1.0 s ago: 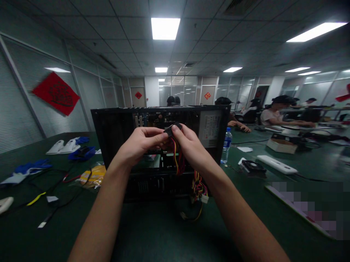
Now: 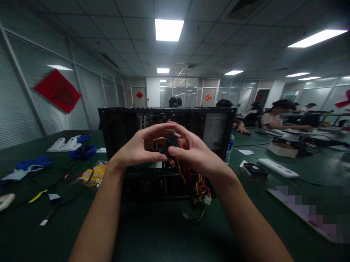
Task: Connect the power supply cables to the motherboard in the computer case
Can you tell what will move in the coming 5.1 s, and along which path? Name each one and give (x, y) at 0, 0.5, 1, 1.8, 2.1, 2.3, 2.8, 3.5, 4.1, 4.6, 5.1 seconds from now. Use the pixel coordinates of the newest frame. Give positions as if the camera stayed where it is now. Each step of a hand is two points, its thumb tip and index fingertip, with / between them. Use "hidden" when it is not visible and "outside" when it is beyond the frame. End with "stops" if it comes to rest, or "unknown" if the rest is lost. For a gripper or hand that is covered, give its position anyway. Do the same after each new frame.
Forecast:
black motherboard power connector with multicolored wires: (170, 143) (168, 138) (172, 141) (173, 140) (174, 143) (175, 145) (175, 143) (171, 139) (173, 144) (172, 144) (182, 140)
left hand: (167, 162)/(174, 126) (167, 154)/(170, 122) (170, 156)/(172, 123) (173, 155)/(175, 125) (174, 161)/(178, 127) (175, 164)/(180, 132) (174, 163)/(179, 130) (170, 157)/(173, 128) (171, 162)/(177, 134) (168, 160)/(174, 133) (176, 151)/(179, 125)
right hand: (168, 151)/(165, 123) (174, 139)/(171, 124) (173, 148)/(169, 127) (173, 148)/(168, 127) (179, 144)/(171, 148) (177, 156)/(175, 158) (175, 155)/(173, 155) (167, 150)/(169, 155) (168, 154)/(170, 159) (165, 152)/(171, 161) (174, 145)/(181, 149)

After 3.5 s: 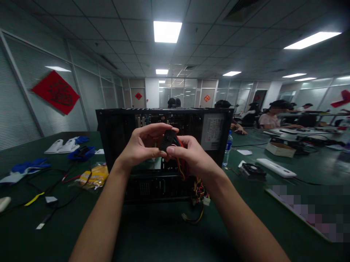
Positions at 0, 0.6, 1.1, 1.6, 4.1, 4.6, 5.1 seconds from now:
black motherboard power connector with multicolored wires: (169, 140) (170, 145) (170, 145) (180, 141) (167, 157) stops
left hand: (167, 158)/(171, 130) (168, 163)/(174, 135) (166, 161)/(172, 134) (174, 152)/(177, 126) (167, 158)/(165, 157) stops
right hand: (165, 152)/(167, 156) (165, 156)/(168, 161) (162, 153)/(169, 163) (172, 147)/(180, 150) (169, 149)/(163, 151) unknown

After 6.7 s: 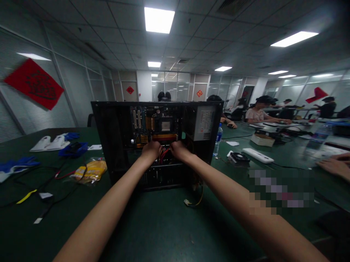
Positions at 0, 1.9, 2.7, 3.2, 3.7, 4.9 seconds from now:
black motherboard power connector with multicolored wires: (165, 149) (172, 155) (166, 145) (151, 158) (150, 153) (167, 141)
left hand: (163, 149)/(159, 149) (170, 155)/(168, 158) (166, 152)/(161, 156) (148, 166)/(147, 169) (159, 164)/(158, 156) (162, 152)/(171, 132)

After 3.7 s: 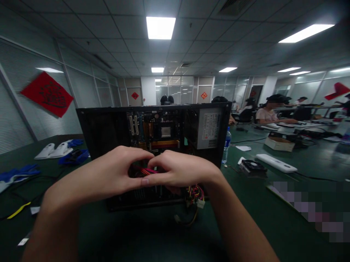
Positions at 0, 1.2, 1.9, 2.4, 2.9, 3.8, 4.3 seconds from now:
black motherboard power connector with multicolored wires: (142, 168) (160, 155) (166, 157) (167, 152) (164, 154) (171, 156) (170, 157)
left hand: (152, 182)/(153, 170) (155, 168)/(165, 143) (158, 168)/(171, 147) (167, 163)/(172, 138) (164, 166)/(174, 142) (173, 179)/(177, 137) (172, 176)/(174, 141)
right hand: (141, 187)/(157, 186) (155, 170)/(163, 171) (163, 177)/(163, 170) (163, 167)/(163, 164) (158, 168)/(157, 164) (173, 149)/(166, 171) (166, 158)/(167, 171)

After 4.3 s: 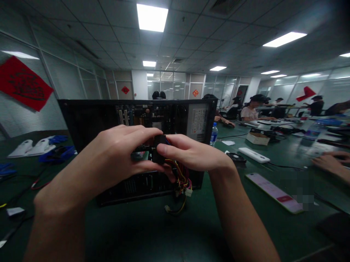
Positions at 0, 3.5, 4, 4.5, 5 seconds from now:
black motherboard power connector with multicolored wires: (159, 148) (153, 153) stops
left hand: (161, 166)/(163, 134) (157, 155)/(152, 160) stops
right hand: (154, 148)/(156, 162) (152, 151)/(151, 152) unknown

